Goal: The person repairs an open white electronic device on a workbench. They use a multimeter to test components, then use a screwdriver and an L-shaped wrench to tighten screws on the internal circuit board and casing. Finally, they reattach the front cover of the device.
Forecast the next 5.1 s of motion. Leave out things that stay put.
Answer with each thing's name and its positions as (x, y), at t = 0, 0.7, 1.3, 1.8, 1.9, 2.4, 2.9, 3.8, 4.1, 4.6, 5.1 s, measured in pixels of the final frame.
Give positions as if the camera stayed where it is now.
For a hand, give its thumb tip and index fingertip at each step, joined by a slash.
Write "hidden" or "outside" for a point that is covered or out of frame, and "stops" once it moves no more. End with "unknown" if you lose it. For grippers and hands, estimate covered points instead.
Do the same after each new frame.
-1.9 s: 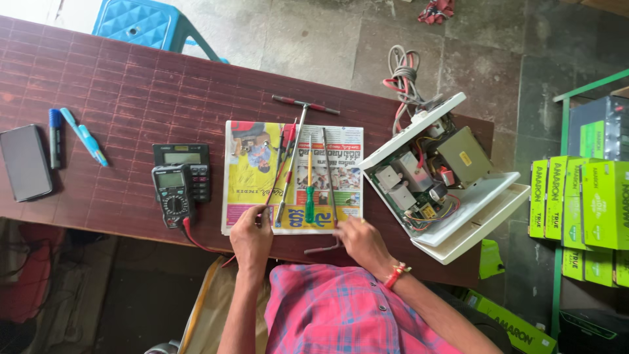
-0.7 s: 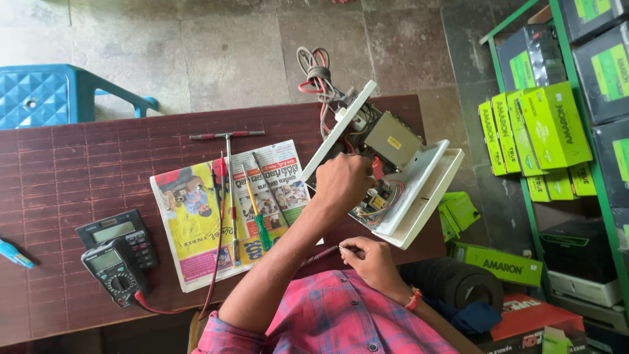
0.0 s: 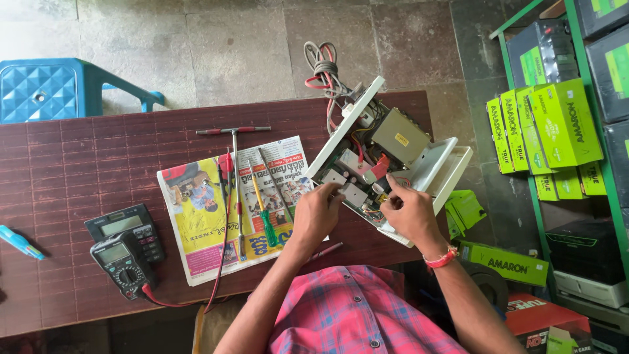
left hand: (342, 194)/(340, 186) (355, 203)/(343, 188) (360, 199)/(345, 181) (352, 199)/(342, 179) (352, 199)/(342, 179) (349, 198)/(339, 181) stops
right hand: (387, 201)/(388, 175) (364, 213)/(366, 185) (369, 204)/(365, 189) (358, 195)/(349, 188) (357, 195)/(349, 188) (356, 196)/(349, 190) (354, 198)/(345, 193) (349, 197)/(345, 194) (345, 198)/(348, 195) stops

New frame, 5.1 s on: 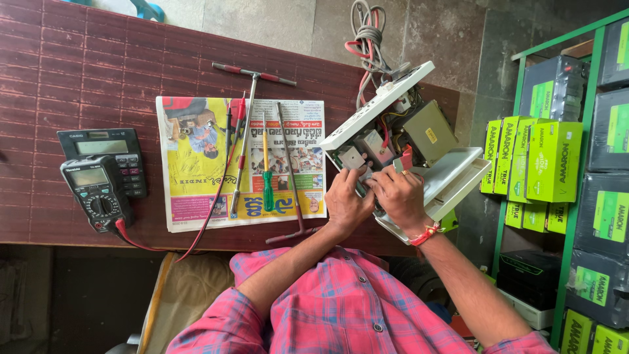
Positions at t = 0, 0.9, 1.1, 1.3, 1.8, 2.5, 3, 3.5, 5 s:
left hand: (370, 187)/(364, 170) (371, 184)/(364, 169) (371, 184)/(365, 169) (369, 181)/(364, 171) (370, 182)/(364, 170) (370, 184)/(364, 168) (368, 181)/(363, 169) (372, 184)/(364, 168) (331, 188)/(323, 175)

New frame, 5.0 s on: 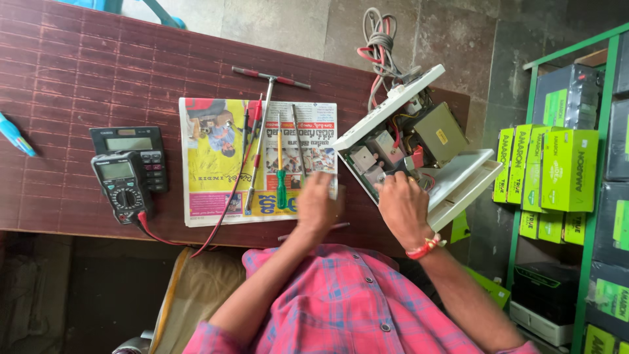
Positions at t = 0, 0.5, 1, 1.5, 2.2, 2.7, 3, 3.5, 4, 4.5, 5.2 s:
dark T-handle socket wrench with maroon grip: (302, 165) (307, 169) (298, 212) (316, 216) (473, 282) (487, 235) (478, 227) (473, 223) (460, 222) (457, 236) (454, 224)
left hand: (341, 187)/(334, 173) (309, 176)/(300, 176) (308, 197)/(309, 200) (323, 202)/(324, 206) (379, 269)/(380, 243) (424, 198)/(427, 183) (427, 194)/(430, 182) (429, 195)/(427, 182) (426, 194)/(429, 184) (429, 202)/(435, 191) (431, 198)/(434, 186)
right hand: (378, 185)/(389, 187) (390, 232)/(394, 228) (368, 235)/(387, 200) (368, 217)/(360, 218) (538, 243)/(539, 225) (507, 200)/(518, 186) (499, 196)/(505, 185) (543, 202)/(507, 190) (533, 213)/(506, 190) (538, 215)/(491, 182) (534, 217)/(505, 185)

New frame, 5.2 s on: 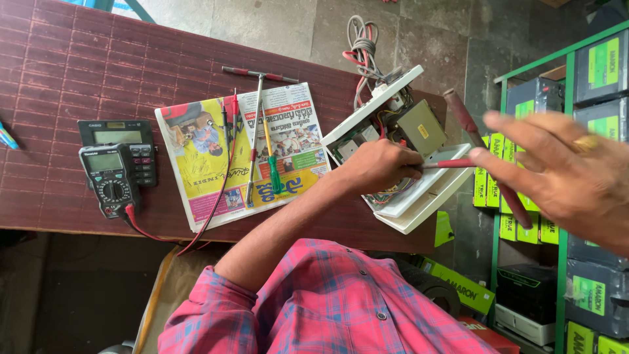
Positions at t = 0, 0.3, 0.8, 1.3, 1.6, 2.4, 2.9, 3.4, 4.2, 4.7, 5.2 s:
left hand: (418, 177)/(421, 166) (417, 180)/(417, 172) (420, 179)/(418, 174) (420, 179)/(418, 174) (419, 178)/(419, 175) (426, 169)/(421, 165) (425, 176)/(424, 170) (421, 176)/(424, 171) (417, 179)/(421, 177) (423, 177)/(424, 174) (419, 182)/(422, 180)
right hand: (513, 176)/(486, 145) (498, 176)/(474, 140) (511, 177)/(485, 150) (505, 175)/(466, 157) (488, 182)/(494, 132) (496, 171)/(499, 118) (495, 183)/(493, 128) (506, 176)/(474, 149) (490, 181)/(486, 121) (492, 181)/(484, 137) (508, 174)/(482, 153)

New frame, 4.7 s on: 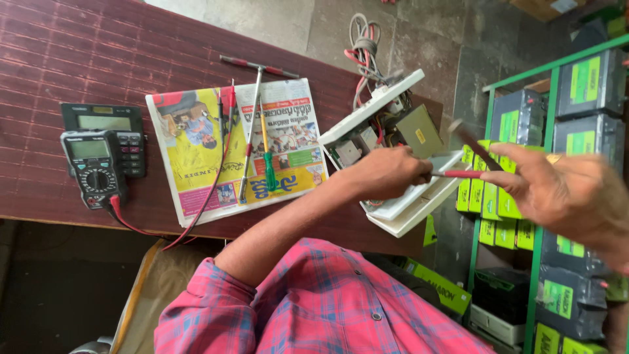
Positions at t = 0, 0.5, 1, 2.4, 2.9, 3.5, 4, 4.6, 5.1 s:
left hand: (421, 180)/(422, 178) (417, 185)/(419, 184) (419, 183)/(420, 179) (413, 184)/(416, 180) (411, 189)/(413, 182) (410, 185)/(413, 177) (408, 183)/(413, 177) (409, 183)/(414, 177) (406, 185)/(406, 180)
right hand: (492, 189)/(487, 145) (512, 183)/(489, 161) (511, 193)/(476, 165) (510, 198)/(470, 171) (500, 191)/(487, 148) (482, 195)/(495, 148) (497, 181)/(466, 165) (506, 191)/(472, 162) (486, 199)/(480, 152)

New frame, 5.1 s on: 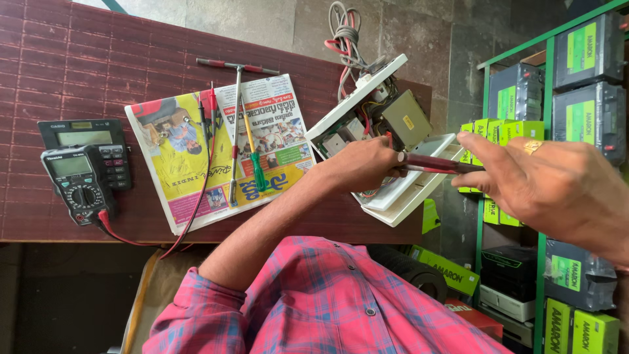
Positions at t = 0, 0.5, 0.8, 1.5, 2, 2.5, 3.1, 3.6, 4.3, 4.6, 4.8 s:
dark T-handle socket wrench with maroon grip: (429, 166) (413, 164) (418, 174) (414, 170) (418, 176) (418, 172) (420, 167) (415, 165) (413, 162) stops
left hand: (397, 175)/(397, 169) (390, 177)/(396, 174) (359, 187)/(355, 156) (355, 181)/(350, 156) (360, 179)/(350, 157) (358, 173)/(349, 157) (352, 174)/(353, 150) (347, 176)/(356, 154) stops
right hand: (475, 184)/(464, 137) (473, 175)/(439, 158) (450, 194)/(452, 149) (448, 183)/(432, 161) (478, 202)/(439, 176) (480, 195)/(440, 172) (454, 184)/(444, 163) (447, 185)/(436, 165) (441, 184)/(434, 161) (432, 183)/(436, 168) (428, 178)/(435, 169)

